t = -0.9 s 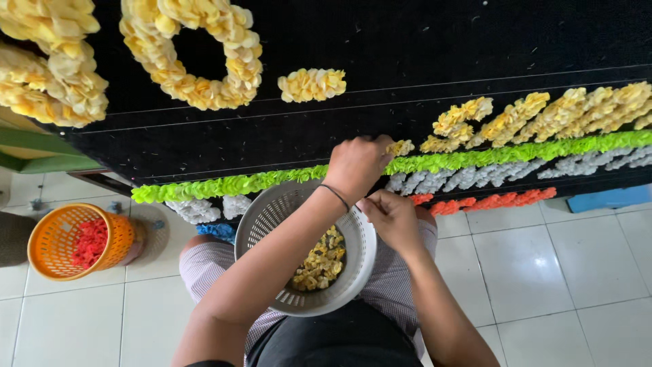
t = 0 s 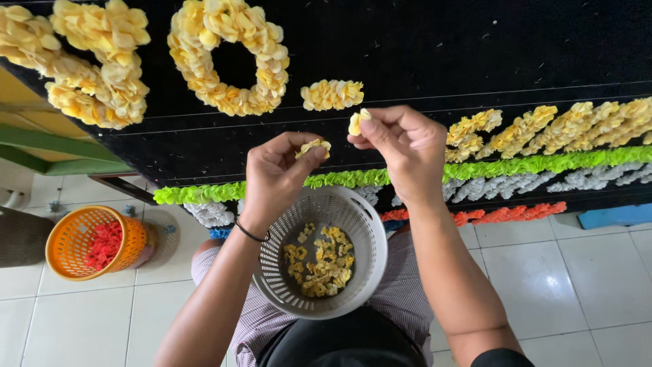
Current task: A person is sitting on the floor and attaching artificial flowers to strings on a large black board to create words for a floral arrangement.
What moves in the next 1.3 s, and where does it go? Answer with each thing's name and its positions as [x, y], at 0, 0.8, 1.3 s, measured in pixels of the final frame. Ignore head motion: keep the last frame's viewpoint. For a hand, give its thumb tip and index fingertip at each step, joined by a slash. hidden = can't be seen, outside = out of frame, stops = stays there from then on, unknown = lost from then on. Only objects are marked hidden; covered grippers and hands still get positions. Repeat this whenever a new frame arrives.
yellow artificial flower: [358, 122] [300, 8] [304, 19]
small bunch of yellow artificial flowers: [313, 148] [283, 102] [287, 81]
left hand: [326, 150]/[320, 138] [293, 110]/[287, 95] [292, 87]/[294, 58]
right hand: [360, 119]/[360, 113] [300, 5]/[315, 20] [320, 58]/[321, 58]

